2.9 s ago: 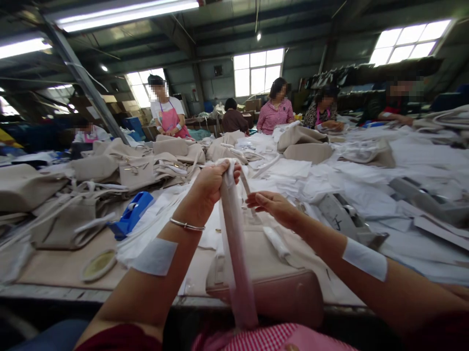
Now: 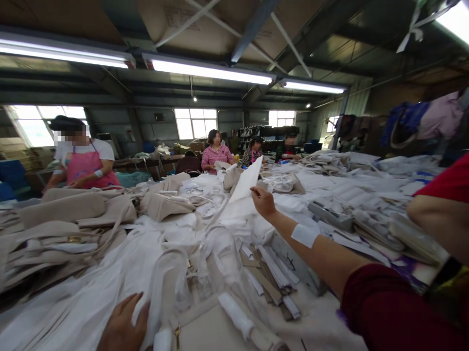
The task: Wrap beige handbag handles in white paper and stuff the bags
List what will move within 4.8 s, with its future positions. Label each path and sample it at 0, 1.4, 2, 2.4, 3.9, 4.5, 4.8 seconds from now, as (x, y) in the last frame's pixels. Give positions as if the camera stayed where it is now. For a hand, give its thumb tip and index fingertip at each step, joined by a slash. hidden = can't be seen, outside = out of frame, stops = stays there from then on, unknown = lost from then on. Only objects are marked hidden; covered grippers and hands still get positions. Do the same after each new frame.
beige handbag with straps: (213, 317) (213, 317) (204, 305) outside outside outside outside
white wrapping sheet: (243, 190) (204, 336) (201, 309) outside outside outside outside
right hand: (255, 194)/(250, 191) (253, 306)/(251, 314) (245, 315)/(246, 309) (253, 309)/(252, 313) (254, 344)/outside outside (258, 307)/(263, 303)

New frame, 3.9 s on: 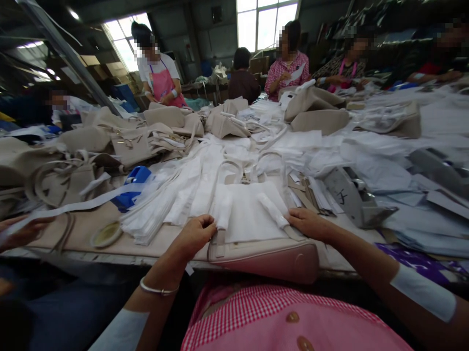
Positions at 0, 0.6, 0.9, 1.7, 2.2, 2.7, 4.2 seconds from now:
beige handbag with straps: (256, 230) (251, 232) (249, 228) (256, 228) (259, 234) (256, 233) (258, 240)
left hand: (219, 226)/(217, 231) (220, 224)/(214, 226) (220, 222)/(215, 220) (249, 192)/(247, 194) (269, 116)/(281, 124) (270, 94)/(284, 107) (279, 198)/(270, 204)
right hand: (283, 217)/(290, 226) (288, 223)/(298, 232) (291, 206)/(295, 206) (293, 174)/(300, 182) (289, 199)/(292, 204) (322, 221)/(322, 228) (281, 199)/(277, 206)

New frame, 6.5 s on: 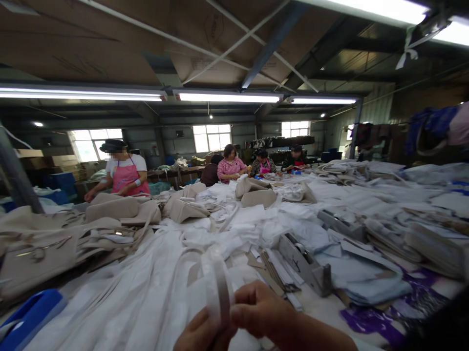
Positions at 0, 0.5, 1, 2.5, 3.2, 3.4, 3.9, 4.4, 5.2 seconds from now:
beige handbag with straps: (216, 330) (212, 346) outside (230, 322) (235, 347) outside outside outside outside
right hand: (226, 323)/(235, 333) (223, 326)/(228, 337) (227, 314)/(236, 320) (224, 280)/(231, 283) (222, 276)/(230, 287) (221, 287)/(229, 289) (231, 308)/(228, 307) (227, 284)/(223, 285) (242, 315)/(246, 308)

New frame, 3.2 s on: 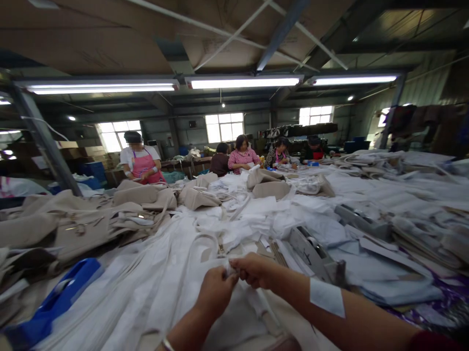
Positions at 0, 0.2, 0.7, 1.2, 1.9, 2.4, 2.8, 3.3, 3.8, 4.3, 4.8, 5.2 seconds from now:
beige handbag with straps: (242, 322) (243, 343) (243, 344) (243, 332) (241, 337) (245, 338) (224, 347) (214, 342) (213, 340) (212, 339) (211, 339) (213, 332)
white wrapping sheet: (234, 307) (234, 307) (234, 307) (234, 307) (234, 307) (237, 297) (218, 287) (212, 286) (212, 285) (209, 282) (208, 282) (211, 278)
left hand: (237, 274)/(233, 284) (242, 283)/(238, 290) (234, 268)/(239, 276) (239, 266)/(238, 276) (234, 270)/(235, 278) (242, 263)/(242, 273) (253, 300)/(254, 320) (260, 321)/(261, 335) (256, 324)/(256, 334) (257, 309)/(258, 322) (257, 306)/(258, 331) (259, 306)/(256, 330)
right hand: (231, 260)/(239, 270) (230, 269)/(238, 272) (239, 289)/(237, 288) (236, 268)/(232, 268) (249, 296)/(253, 290) (259, 278)/(263, 286) (258, 324)/(256, 322) (256, 313)/(264, 331) (262, 299)/(269, 315) (253, 302)/(254, 310) (253, 298)/(256, 314) (265, 308)/(253, 278)

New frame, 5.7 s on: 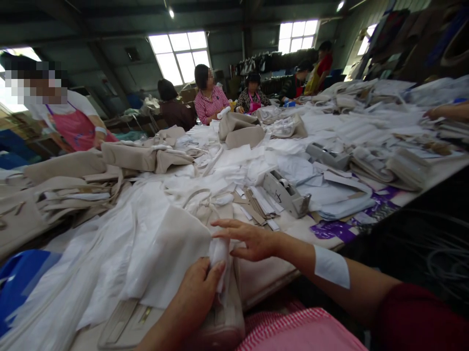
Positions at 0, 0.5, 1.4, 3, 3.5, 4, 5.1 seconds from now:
beige handbag with straps: (180, 292) (175, 296) (173, 302) (177, 300) (171, 306) (165, 309) (164, 311)
white wrapping sheet: (167, 255) (161, 257) (161, 261) (159, 259) (155, 262) (153, 263) (151, 265)
small brown and white paper strip: hidden (253, 205) (239, 222) (222, 251) (214, 254) (214, 261) (209, 267)
left hand: (224, 259)/(221, 277) (218, 258)/(217, 276) (215, 262)/(214, 281) (204, 261)/(210, 274) (212, 263)/(215, 280) (218, 270)/(217, 278) (213, 268)/(218, 284)
right hand: (232, 251)/(213, 237) (253, 210)/(251, 208) (244, 232)/(246, 235) (230, 260)/(231, 265) (214, 266)/(207, 265) (211, 264)/(208, 262) (218, 266)/(218, 268)

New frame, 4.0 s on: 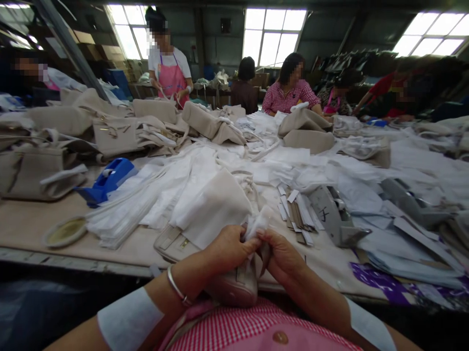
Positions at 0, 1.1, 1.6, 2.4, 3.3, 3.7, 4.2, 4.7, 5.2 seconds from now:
beige handbag with straps: (211, 244) (210, 245) (211, 245) (209, 247) (210, 245) (208, 243) (208, 244) (214, 243) (223, 236)
small brown and white paper strip: (258, 232) (252, 234) (250, 234) (251, 237) (249, 237) (246, 237) (249, 235) (252, 235) (253, 231)
left hand: (260, 241)/(254, 247) (260, 236)/(255, 252) (261, 243)/(251, 255) (262, 244)/(253, 252) (261, 247)/(255, 252) (259, 243)/(247, 254) (258, 243)/(248, 258) (261, 242)/(253, 253) (260, 237)/(251, 246)
right hand: (257, 233)/(253, 231) (261, 238)/(256, 241) (259, 238)/(258, 241) (255, 231)/(249, 231) (256, 238)/(256, 239) (257, 243)/(252, 244) (258, 249)/(247, 238) (266, 253)/(256, 240) (363, 208)/(361, 210)

